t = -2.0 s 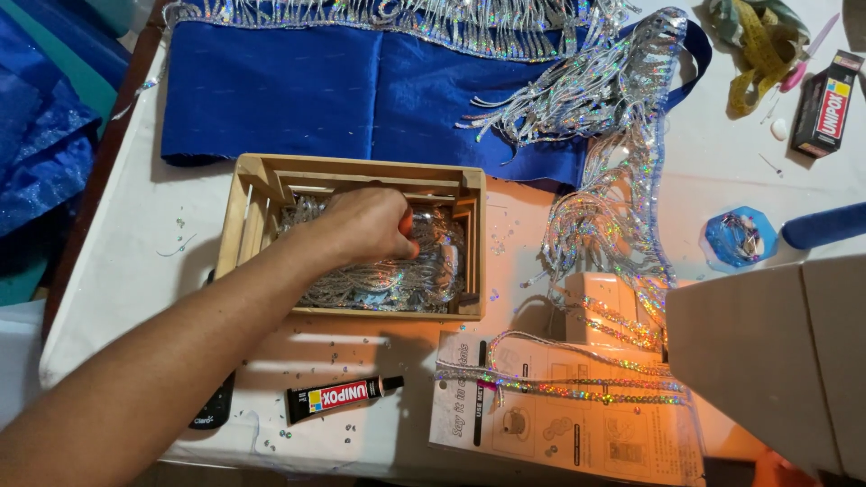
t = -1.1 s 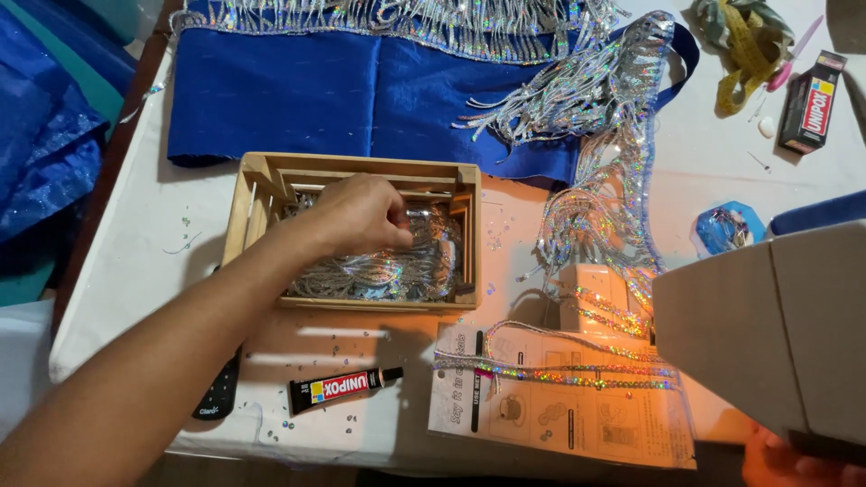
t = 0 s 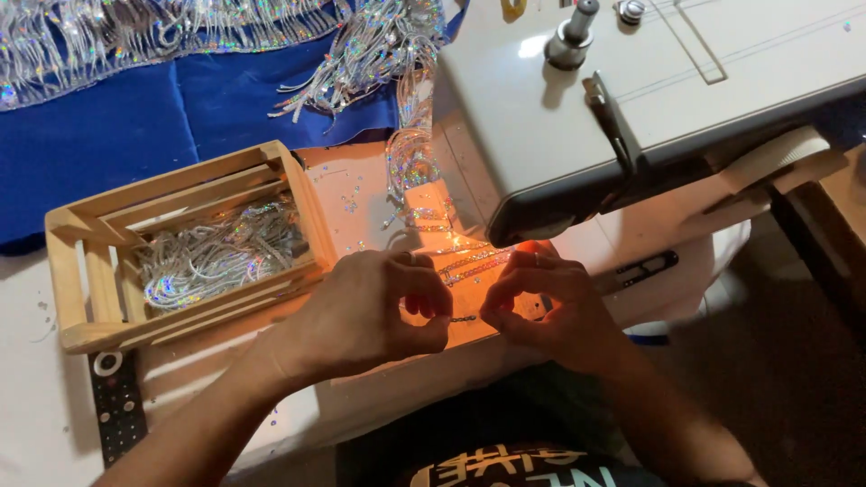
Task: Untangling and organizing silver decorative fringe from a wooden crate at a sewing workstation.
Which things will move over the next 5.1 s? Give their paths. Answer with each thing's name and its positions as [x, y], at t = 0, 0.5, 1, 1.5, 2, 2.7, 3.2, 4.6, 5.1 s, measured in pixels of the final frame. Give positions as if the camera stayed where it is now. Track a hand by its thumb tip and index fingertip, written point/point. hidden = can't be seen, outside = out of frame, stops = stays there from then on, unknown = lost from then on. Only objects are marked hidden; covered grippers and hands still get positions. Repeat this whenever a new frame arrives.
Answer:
silver sequin strand: [461, 319] [470, 314] [499, 282] [504, 272] [505, 270] [507, 268] [440, 289] [428, 292] [428, 292]
left hand: [435, 325]/[444, 326] [444, 325]/[451, 323] [475, 291]/[474, 295] [479, 295]/[491, 286] [481, 292]/[487, 288] [487, 291]/[489, 287] [411, 289]/[407, 262] [238, 234]/[256, 231] [247, 237]/[258, 236]
right hand: [481, 310]/[493, 315] [492, 312]/[498, 300] [536, 278]/[537, 282] [531, 282]/[561, 281] [534, 281]/[553, 286] [526, 283]/[545, 281] [525, 268]/[537, 273] unknown

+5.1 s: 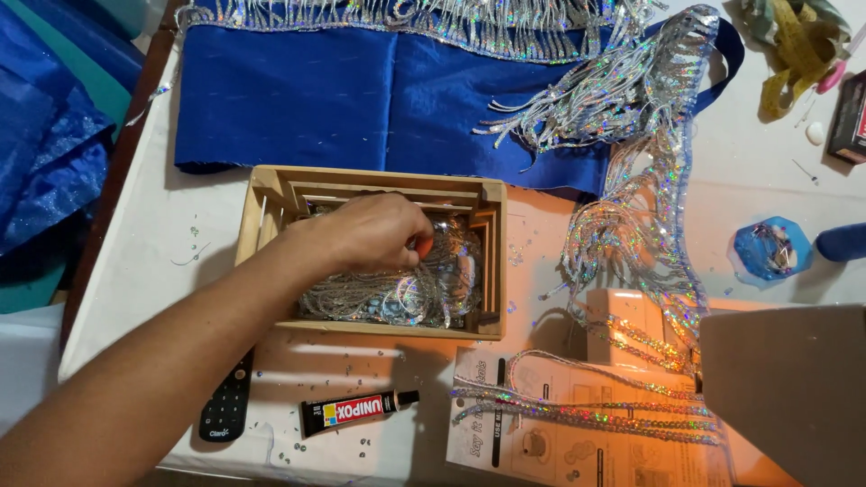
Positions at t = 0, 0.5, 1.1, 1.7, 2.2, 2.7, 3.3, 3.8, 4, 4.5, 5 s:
silver sequin strand: [419, 260] [459, 306] [544, 439] outside outside outside outside outside outside outside outside
left hand: [415, 260]/[422, 261] [463, 321]/[458, 328] outside outside outside outside outside outside outside outside outside

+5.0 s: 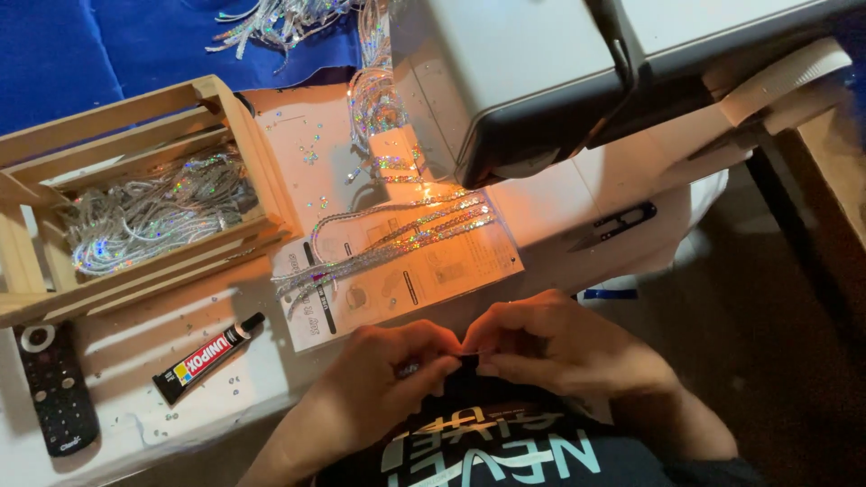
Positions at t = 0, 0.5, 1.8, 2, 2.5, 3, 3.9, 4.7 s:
silver sequin strand: [464, 354] [470, 361] [494, 310] [499, 283] [487, 230] [488, 234] [483, 230] [400, 268]
left hand: [454, 369]/[461, 366] [479, 409]/[463, 349] [490, 311]/[488, 321] [487, 291]/[484, 289] [463, 247]/[467, 246] [460, 246]/[469, 256] [459, 247]/[465, 246] [278, 269]/[255, 257]
right hand: [481, 366]/[469, 357] [493, 358]/[486, 356] [507, 302]/[519, 281] [515, 271]/[532, 258] [502, 238]/[517, 221] [500, 242]/[517, 221] [504, 242]/[519, 217] [503, 233]/[522, 231]

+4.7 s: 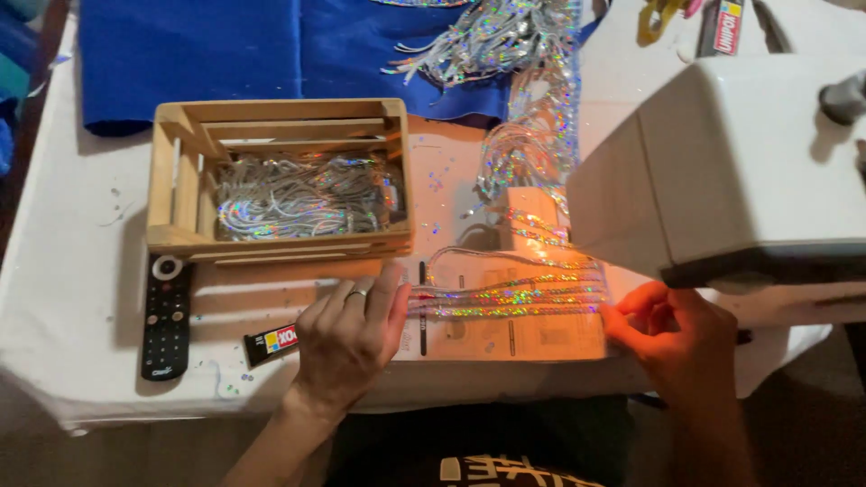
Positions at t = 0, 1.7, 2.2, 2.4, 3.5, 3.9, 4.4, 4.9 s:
silver sequin strand: hidden [353, 176] [437, 276] [480, 329] [572, 355] [479, 391] [527, 436] [567, 392]
left hand: [406, 281]/[395, 266] [354, 162]/[347, 177] [488, 359]/[477, 361] [530, 398]/[521, 401] [552, 374]/[559, 371] [435, 345]/[457, 338] [559, 463]/[571, 411] [557, 395]/[548, 401]
right hand: [606, 312]/[628, 317] [737, 228]/[722, 247] [582, 398]/[576, 379] [538, 387]/[531, 375] [574, 404]/[562, 329] [530, 426]/[520, 424] [547, 440]/[534, 436] [599, 422]/[584, 393]

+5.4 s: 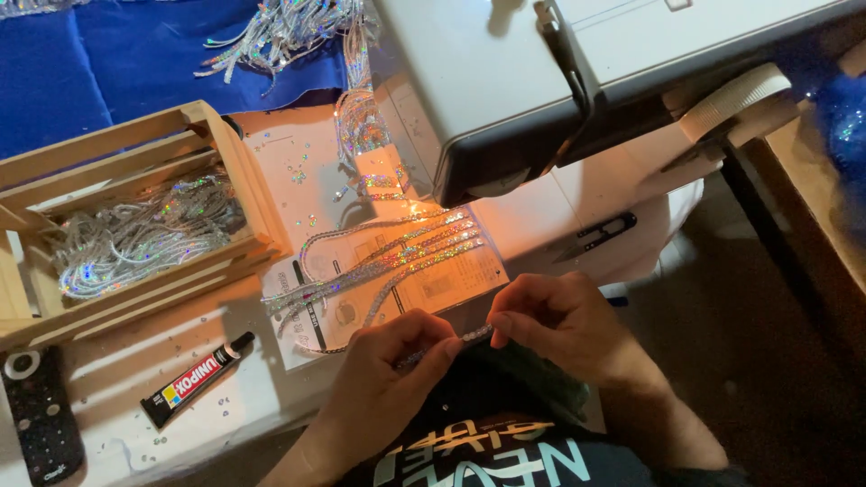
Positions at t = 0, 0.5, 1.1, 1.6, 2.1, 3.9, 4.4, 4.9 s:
silver sequin strand: [468, 335] [465, 262] [471, 255] [472, 253] [467, 249] [389, 289] stops
silver sequin strand: hidden hidden hidden hidden hidden hidden [193, 218] [75, 210]
left hand: [457, 343]/[453, 356] [447, 278]/[454, 256] [452, 275]/[456, 278] [449, 272]/[455, 279] [445, 275]/[449, 275] [165, 223]/[186, 210] [184, 223]/[195, 218] [54, 203]/[57, 211]
right hand: [493, 320]/[493, 327] [492, 258]/[497, 260] [486, 268]/[493, 246] [490, 262]/[498, 246] [488, 255]/[493, 249] unknown

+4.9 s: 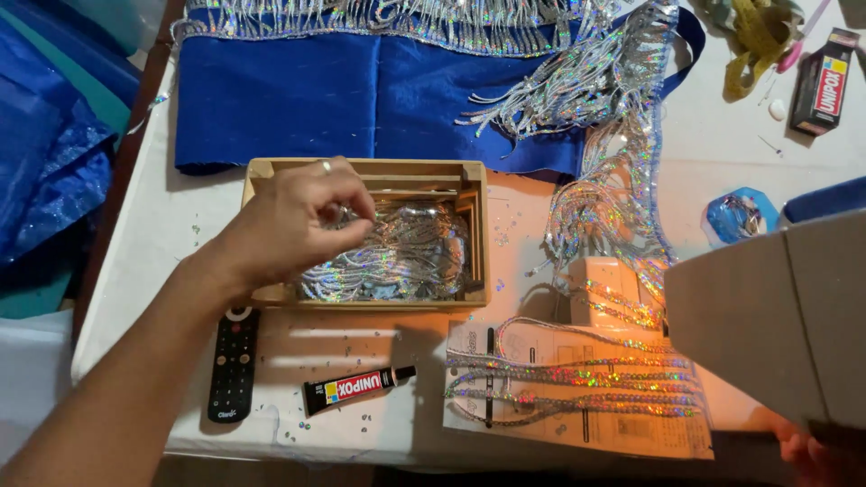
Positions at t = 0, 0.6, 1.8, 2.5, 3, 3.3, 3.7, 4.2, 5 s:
silver sequin strand: [379, 237] outside outside outside outside outside outside [693, 467] [699, 433]
left hand: [369, 226]/[367, 233] outside outside outside outside outside outside [681, 482]/[673, 471] [638, 440]/[658, 455]

